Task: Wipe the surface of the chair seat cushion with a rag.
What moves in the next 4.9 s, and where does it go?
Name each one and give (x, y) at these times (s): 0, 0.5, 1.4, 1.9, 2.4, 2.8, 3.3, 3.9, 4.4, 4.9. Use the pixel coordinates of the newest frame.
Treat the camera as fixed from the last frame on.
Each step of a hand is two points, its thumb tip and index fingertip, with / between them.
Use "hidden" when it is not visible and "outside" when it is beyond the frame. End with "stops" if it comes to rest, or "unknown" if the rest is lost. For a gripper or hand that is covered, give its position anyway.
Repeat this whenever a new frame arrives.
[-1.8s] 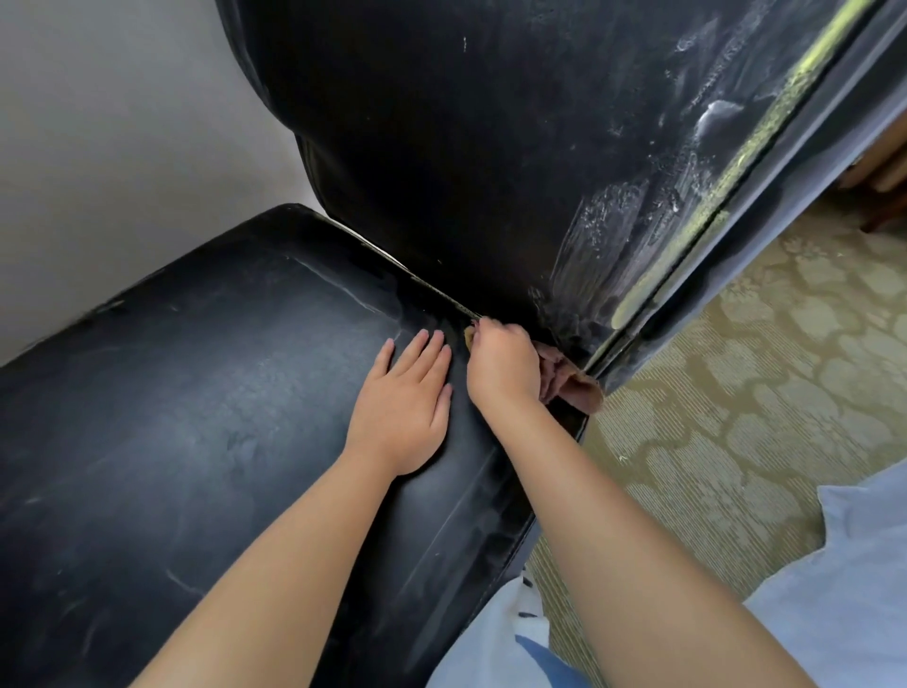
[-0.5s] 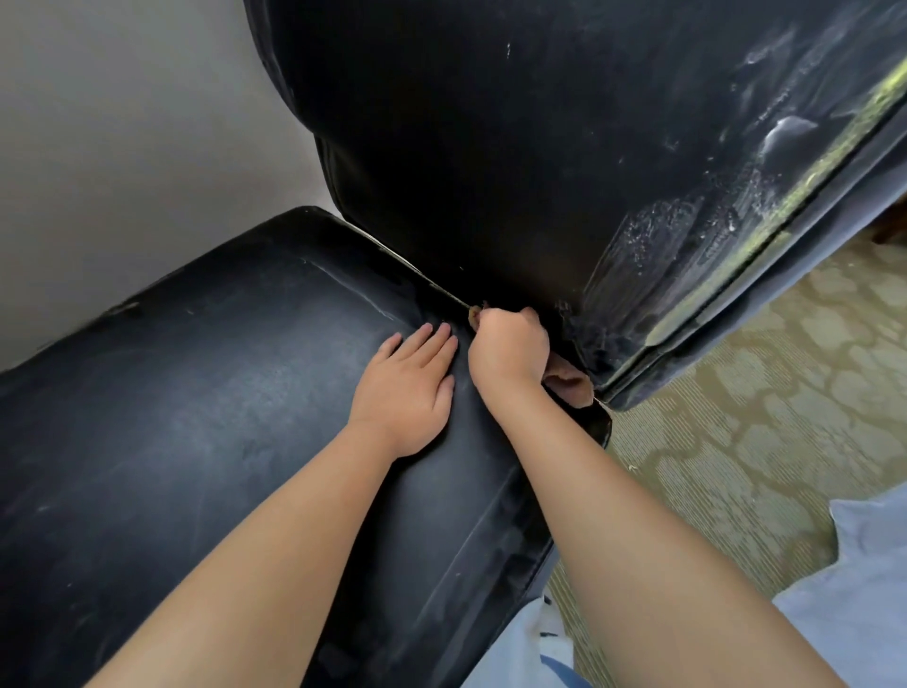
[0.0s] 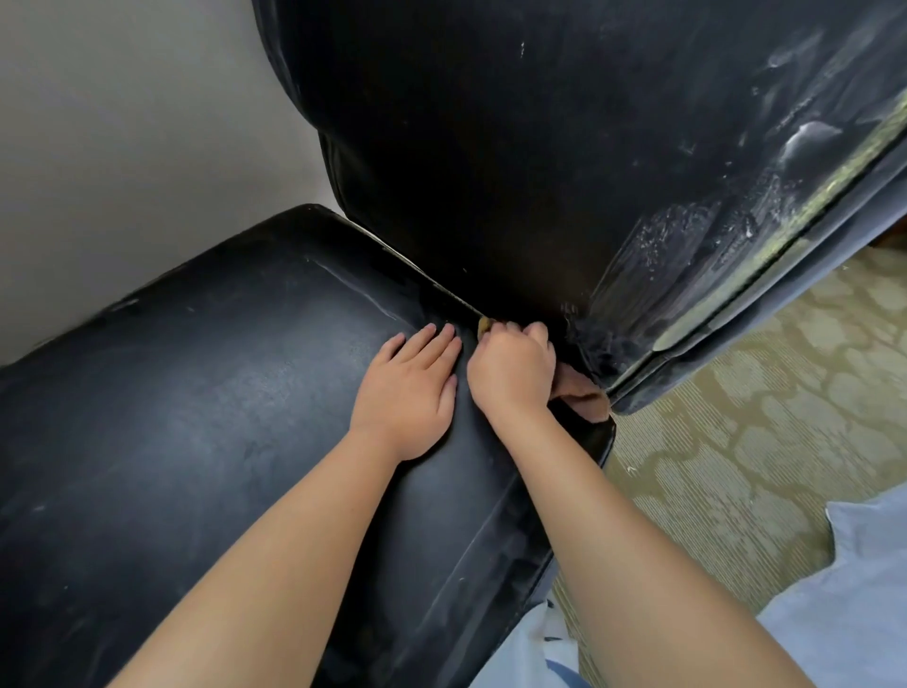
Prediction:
pink and yellow rag: (570, 383) (569, 379) (532, 344) (515, 337) (526, 339) (503, 322) (483, 307) (469, 296) (457, 289) (450, 291)
left hand: (459, 371)/(461, 328) (450, 359)/(434, 312) (428, 347)/(417, 299) (413, 339)/(400, 296) (408, 336)/(403, 295) (396, 332)/(396, 295) (379, 322)/(372, 279) (364, 311)/(363, 280) (358, 306)/(352, 263) (342, 300)/(345, 267)
right hand: (489, 333)/(494, 334) (498, 332)/(499, 325) (445, 305)/(455, 297) (440, 294)/(442, 295) (447, 314)/(449, 284) (427, 296)/(431, 271) (407, 282)/(412, 258) (393, 269)/(396, 252) (381, 267)/(384, 249) (375, 277)/(377, 244)

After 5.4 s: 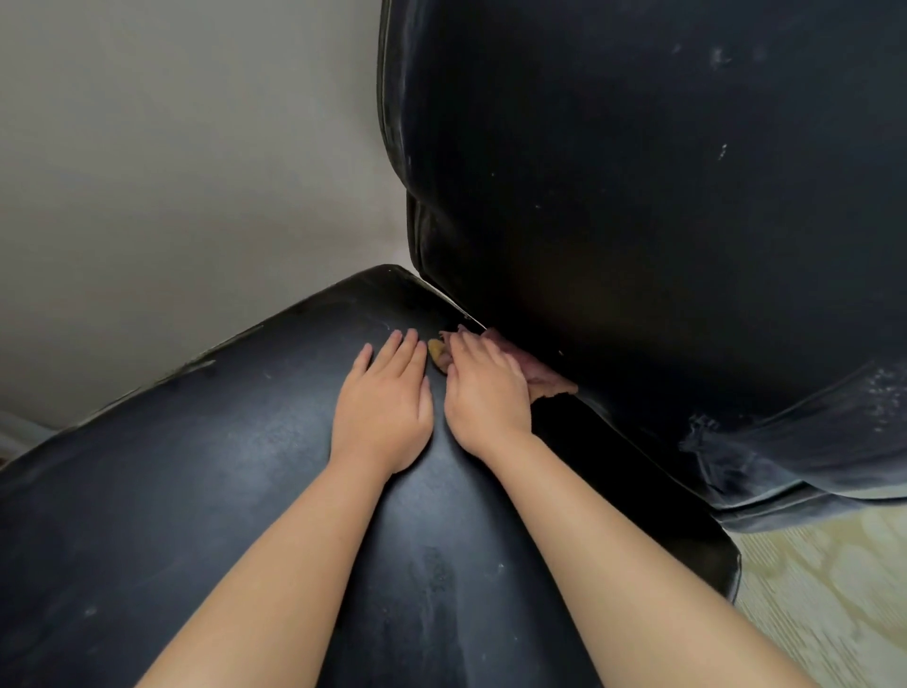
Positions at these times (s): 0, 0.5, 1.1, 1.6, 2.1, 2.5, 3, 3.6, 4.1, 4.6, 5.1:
pink and yellow rag: (529, 367) (522, 354) (515, 348) (507, 339) (498, 332) (490, 330) (484, 328) (480, 323) (470, 313) (466, 307) (368, 264)
left hand: (427, 376)/(418, 341) (424, 369)/(414, 326) (418, 360)/(406, 325) (409, 357)/(411, 322) (397, 346)/(392, 306) (391, 342)/(384, 300) (387, 335)/(374, 295) (385, 337)/(378, 295) (370, 328)/(362, 293) (363, 331)/(349, 300) (334, 344)/(336, 327)
right hand: (453, 360)/(452, 322) (446, 337)/(448, 306) (441, 321)/(441, 301) (431, 310)/(434, 292) (423, 305)/(425, 276) (414, 313)/(416, 278) (407, 311)/(411, 279) (403, 309)/(407, 277) (399, 293)/(400, 270) (393, 282)/(391, 270) (378, 262)/(380, 263)

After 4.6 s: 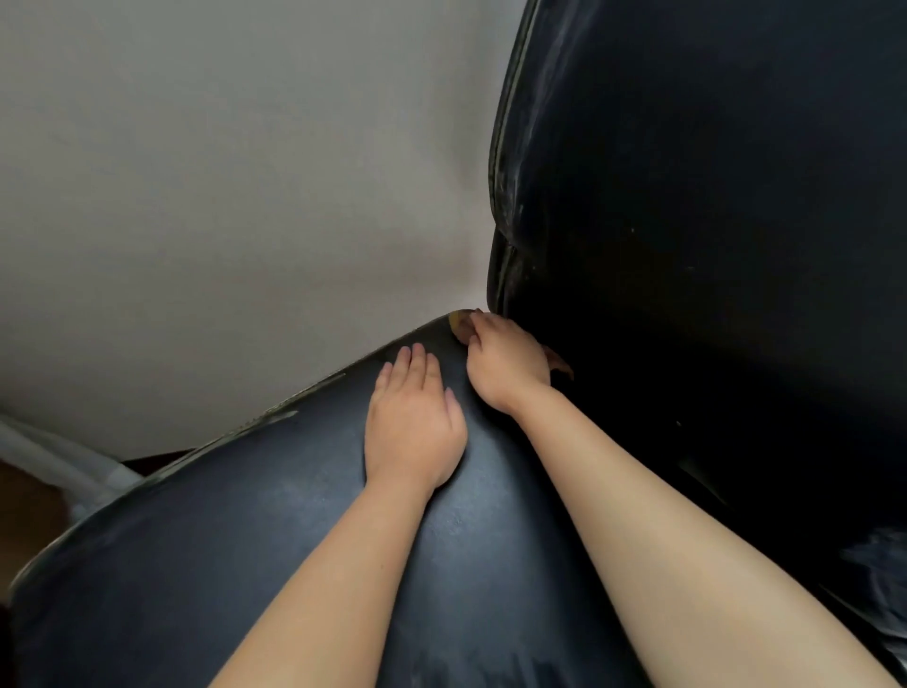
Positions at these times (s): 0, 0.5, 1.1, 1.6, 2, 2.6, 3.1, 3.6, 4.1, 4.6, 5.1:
pink and yellow rag: (553, 359) (444, 308) (516, 333) (499, 320) (481, 321) (427, 343) (418, 351) (407, 353) (405, 356) (394, 358) (377, 359)
left hand: (452, 388)/(428, 348) (416, 398)/(413, 377) (407, 422)/(413, 398) (377, 435)/(388, 417) (355, 468)/(361, 436) (351, 511)/(344, 458) (348, 508)/(346, 460) (315, 504)/(320, 465) (281, 501)/(257, 464) (271, 498)/(259, 466) (269, 500)/(260, 464)
right hand: (475, 330)/(470, 315) (457, 307)/(455, 306) (430, 315)/(425, 318) (423, 319)/(417, 323) (402, 325)/(396, 328) (353, 365)/(344, 358) (335, 370)/(333, 371) (329, 377)/(315, 368) (309, 380)/(306, 380) (298, 379)/(298, 381) (269, 384)/(270, 389)

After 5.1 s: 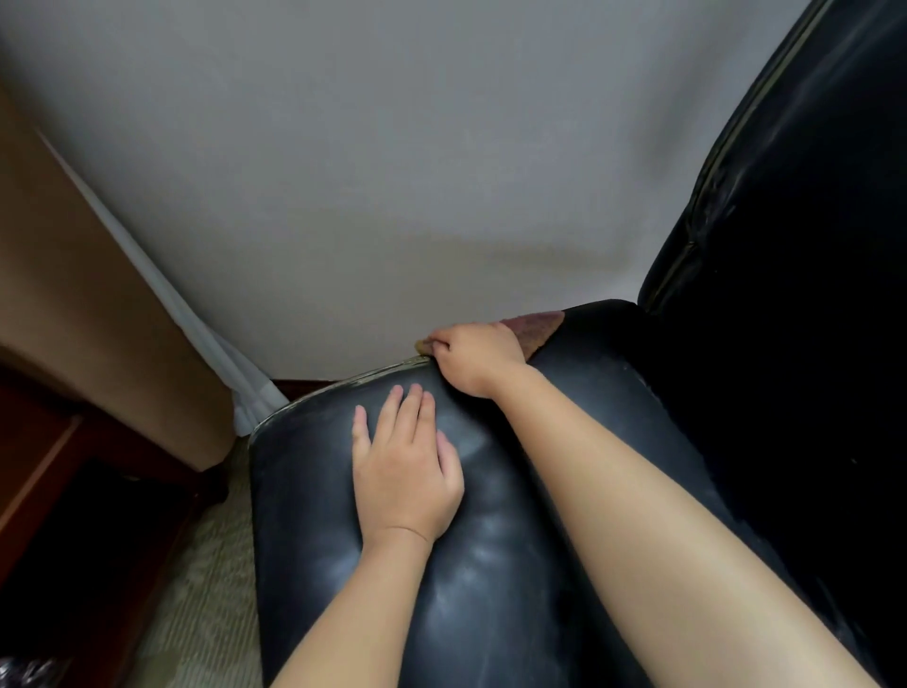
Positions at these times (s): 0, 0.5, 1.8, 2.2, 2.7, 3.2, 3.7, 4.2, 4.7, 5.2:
pink and yellow rag: (526, 331) (516, 335) (477, 342) (473, 345) (459, 346) (441, 353) (418, 359) (404, 365) (389, 358) (379, 363)
left hand: (434, 431)/(421, 401) (409, 425)/(382, 402) (370, 439)/(363, 419) (366, 440)/(363, 424) (360, 442)/(332, 411) (336, 457)/(315, 433) (324, 457)/(322, 441) (312, 471)/(300, 450) (316, 459)/(310, 448) (316, 460)/(315, 448)
right hand: (433, 336)/(427, 340) (424, 341)/(415, 345) (380, 354)/(376, 358) (375, 360)/(368, 359) (364, 360)/(354, 362) (354, 378)/(337, 380) (331, 384)/(308, 382) (305, 399)/(286, 397) (290, 381)/(277, 385) (280, 398)/(266, 382)

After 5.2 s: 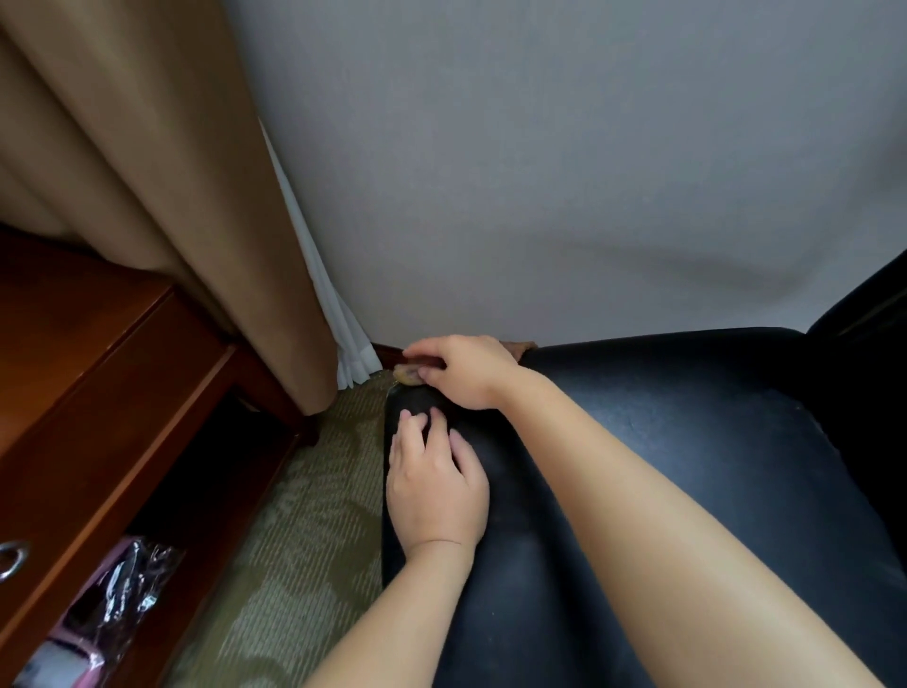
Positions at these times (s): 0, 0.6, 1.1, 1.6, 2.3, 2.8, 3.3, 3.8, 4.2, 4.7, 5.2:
pink and yellow rag: (514, 349) (506, 348) (499, 348) (386, 389) (387, 396) (420, 359) (451, 351) (521, 339) (607, 330) (791, 325) (848, 342)
left hand: (450, 433)/(440, 420) (443, 432)/(436, 409) (437, 436)/(427, 411) (438, 435)/(430, 409) (438, 436)/(429, 408) (440, 434)/(429, 411) (467, 427)/(446, 405) (517, 370)/(485, 337) (579, 358)/(554, 331) (641, 363)/(611, 327) (650, 379)/(626, 334)
right hand: (419, 365)/(403, 348) (409, 370)/(389, 371) (401, 358)/(383, 363) (385, 377)/(376, 380) (385, 384)/(374, 388) (425, 340)/(429, 347) (461, 334)/(461, 343) (531, 325)/(523, 333) (622, 317)/(609, 320) (706, 309)/(687, 317) (772, 318)/(762, 323)

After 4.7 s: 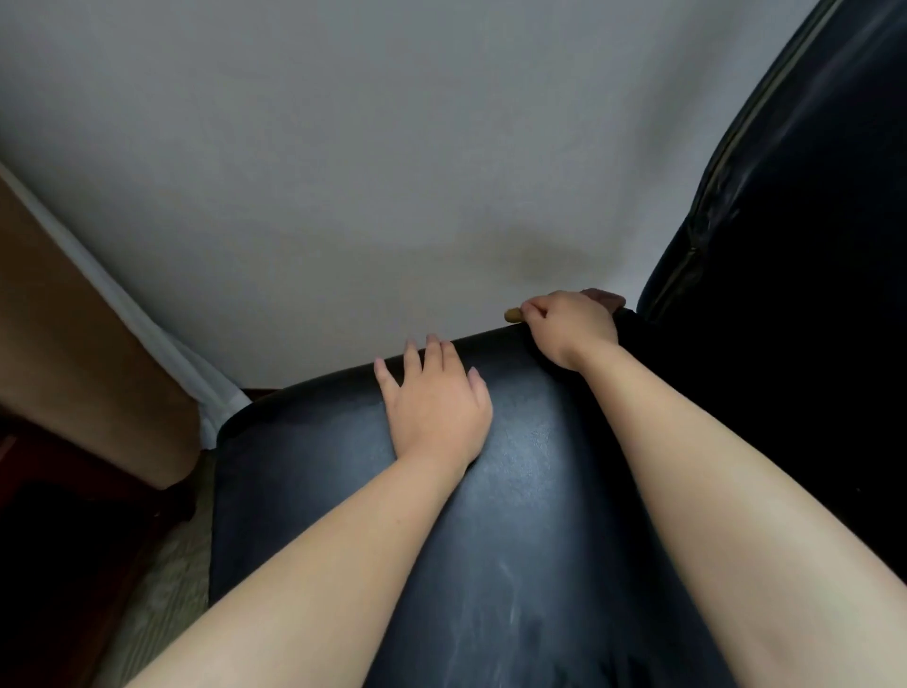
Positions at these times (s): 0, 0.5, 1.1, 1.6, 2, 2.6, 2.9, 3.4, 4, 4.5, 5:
pink and yellow rag: (601, 299) (647, 307) (660, 364) (732, 451) (774, 501) (835, 596) outside outside outside outside outside
left hand: (466, 363)/(440, 332) (475, 377)/(451, 336) (515, 416)/(482, 365) (572, 497)/(540, 429) (605, 555)/(568, 471) outside/(600, 558) outside/(610, 588) outside/(629, 652) outside/(634, 649) outside/(620, 666) outside
right hand: (528, 298)/(521, 307) (584, 296)/(583, 301) (675, 367)/(678, 354) (754, 461)/(757, 439) (801, 515)/(804, 483) (876, 616)/(877, 569) outside outside outside outside outside

